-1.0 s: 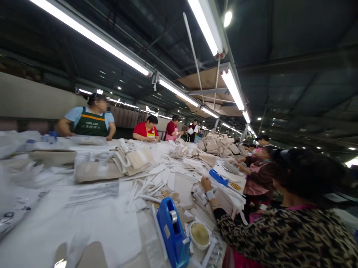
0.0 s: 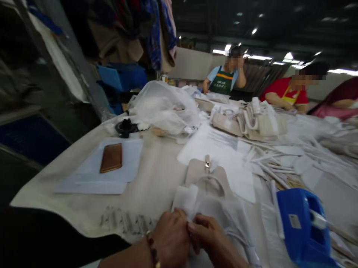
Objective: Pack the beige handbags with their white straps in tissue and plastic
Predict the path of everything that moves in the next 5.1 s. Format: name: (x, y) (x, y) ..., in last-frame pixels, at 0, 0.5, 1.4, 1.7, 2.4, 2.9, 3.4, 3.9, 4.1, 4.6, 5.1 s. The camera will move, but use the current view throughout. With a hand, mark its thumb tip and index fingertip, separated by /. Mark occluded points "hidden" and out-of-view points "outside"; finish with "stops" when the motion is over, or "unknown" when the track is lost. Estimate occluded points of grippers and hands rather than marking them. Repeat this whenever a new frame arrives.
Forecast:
coiled white-wrapped strap: (193, 214) (195, 223) (192, 224) (191, 226) (188, 228) (187, 227) (189, 231) (187, 232) (186, 230) stops
brown and white paper strip: hidden (189, 231) (186, 226) (184, 231) (184, 233) (184, 233) (185, 230) (183, 231) stops
left hand: (185, 245)/(182, 250) (183, 248)/(185, 226) (193, 235)/(192, 229) (191, 232)/(192, 235) (189, 228)/(192, 235) (188, 229)/(190, 237) (190, 231)/(188, 240) (189, 229)/(186, 240) (189, 227)/(185, 239) (189, 224)/(185, 237) (188, 223)/(186, 239)
right hand: (186, 225)/(188, 239) (186, 235)/(191, 249) (190, 227)/(188, 245) (189, 227)/(194, 245) (191, 230)/(192, 249) (190, 228)/(193, 247) (187, 233)/(193, 244) (188, 231)/(190, 250) (187, 225)/(189, 246) (188, 228)/(189, 244) (186, 224)/(189, 240)

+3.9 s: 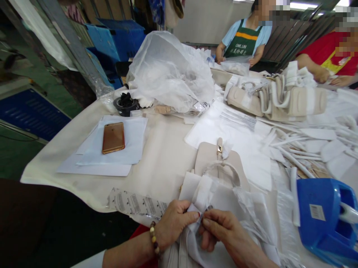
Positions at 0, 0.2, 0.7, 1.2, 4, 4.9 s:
coiled white-wrapped strap: (199, 216) (198, 215) (197, 212) (196, 212) (201, 215) (197, 209)
left hand: (201, 214)/(197, 222) (202, 213)/(196, 221) (202, 210)/(196, 220) (200, 209)/(196, 221) (196, 214)/(198, 207) (192, 225)/(195, 208)
right hand: (200, 218)/(201, 233) (200, 212)/(200, 230) (201, 214)/(200, 228) (198, 209)/(200, 223) (236, 231)/(234, 242) (192, 210)/(203, 219)

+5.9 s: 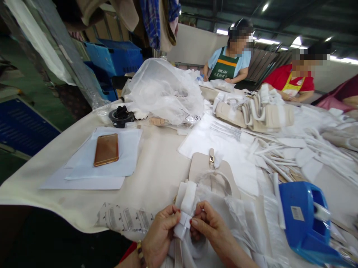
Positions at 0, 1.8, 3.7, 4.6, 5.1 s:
beige handbag with white wrapping: (210, 216) (206, 225) (211, 239) stops
coiled white-wrapped strap: (189, 219) (197, 234) stops
brown and white paper strip: (182, 225) (187, 231) stops
left hand: (185, 215)/(181, 218) (172, 205)/(171, 202) (171, 266)/(186, 255) (177, 253)/(177, 258) (180, 265)/(183, 259)
right hand: (192, 219)/(196, 217) (259, 238)/(251, 229) outside outside outside

